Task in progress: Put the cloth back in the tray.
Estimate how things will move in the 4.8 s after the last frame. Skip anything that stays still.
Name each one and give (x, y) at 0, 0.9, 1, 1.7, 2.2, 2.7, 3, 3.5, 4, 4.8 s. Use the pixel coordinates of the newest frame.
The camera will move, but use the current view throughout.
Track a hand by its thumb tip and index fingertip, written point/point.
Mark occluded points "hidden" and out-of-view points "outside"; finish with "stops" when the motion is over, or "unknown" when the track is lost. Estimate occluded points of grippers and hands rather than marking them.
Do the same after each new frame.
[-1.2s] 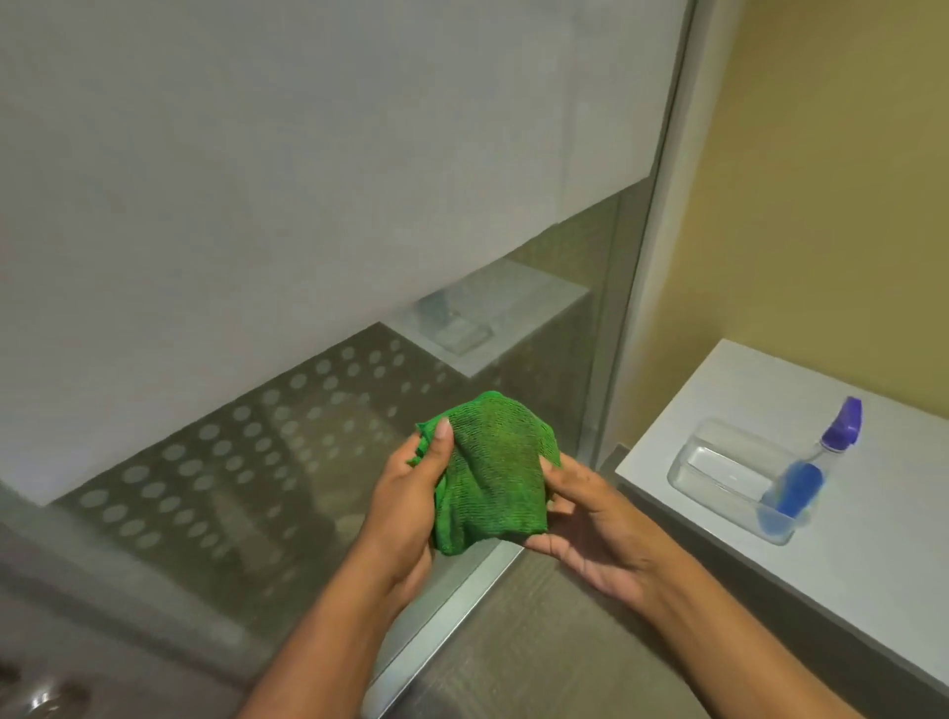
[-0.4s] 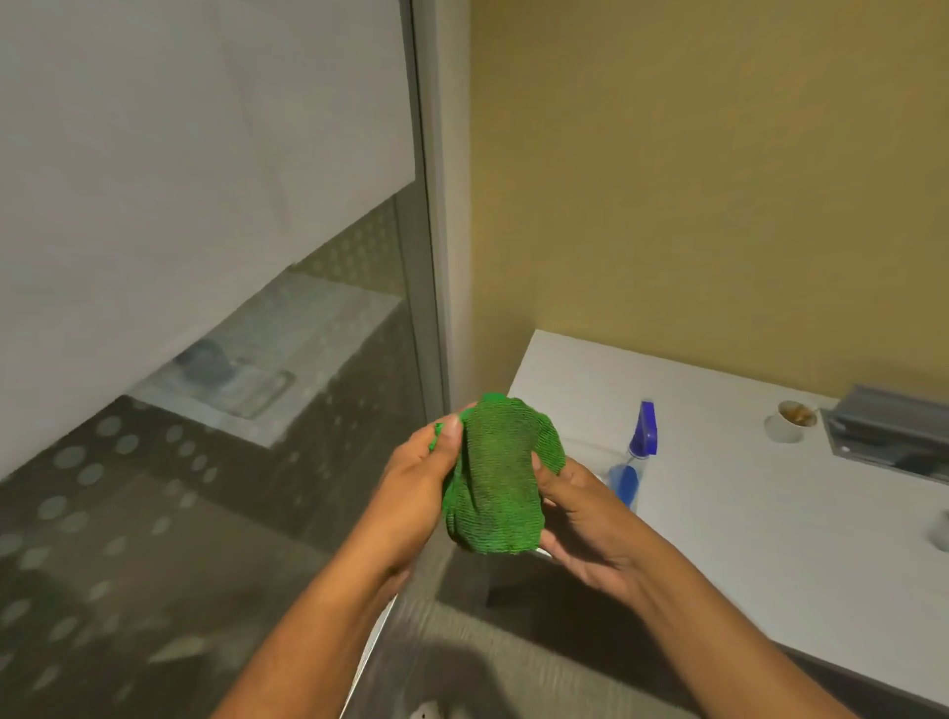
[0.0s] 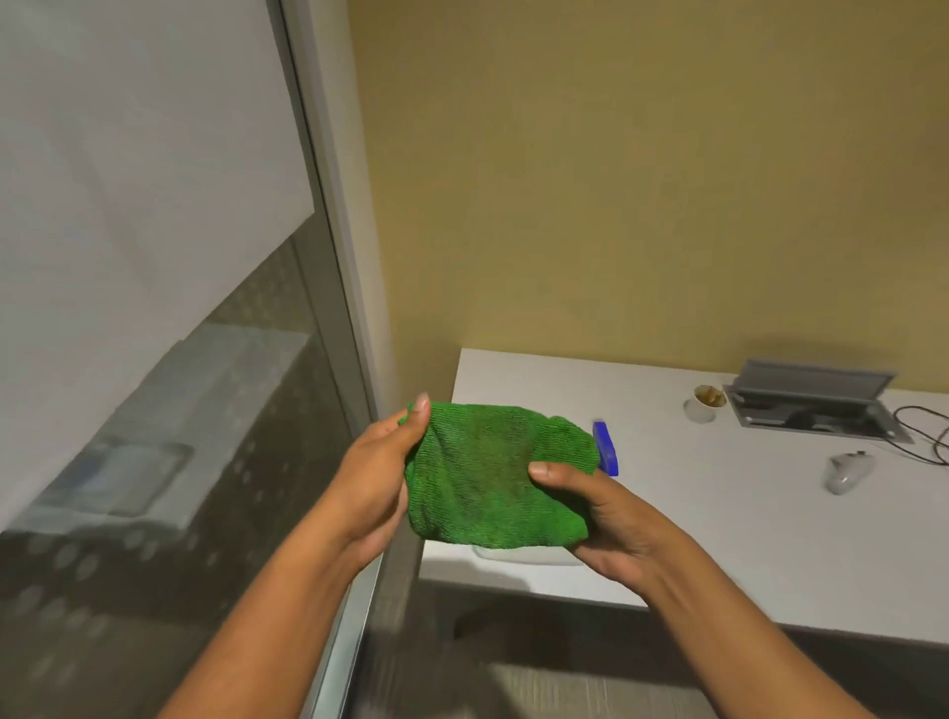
green microfiber cloth: (497, 474) (538, 403) (546, 393) (529, 358) (519, 354) (507, 352) (500, 390) (499, 476) (513, 492) (524, 507)
left hand: (429, 404)/(466, 421) (482, 365)/(523, 365) (488, 374)/(522, 370) (506, 353)/(501, 348) (518, 366)/(516, 346) (495, 325)/(530, 336) (508, 373)/(519, 379) (504, 451)/(513, 457) (510, 470)/(506, 447) (510, 493)/(502, 502)
right hand: (523, 491)/(505, 461) (578, 373)/(532, 385) (577, 364)/(533, 369) (553, 356)/(544, 346) (546, 383)/(546, 315) (508, 376)/(524, 317) (517, 403)/(503, 362) (510, 451)/(520, 432) (536, 498)/(536, 509) (550, 513)/(548, 507)

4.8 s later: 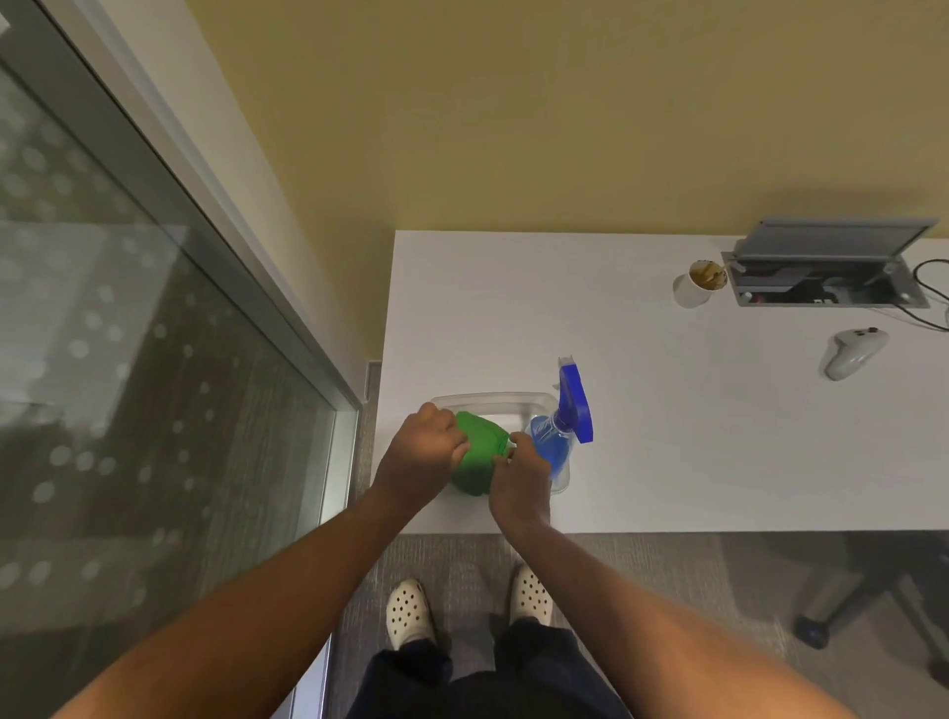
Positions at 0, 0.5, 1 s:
left hand: (459, 439)/(450, 449) (450, 464)/(451, 468) (440, 468)/(448, 475)
right hand: (509, 457)/(506, 447) (474, 484)/(479, 447) (479, 487)/(477, 457)

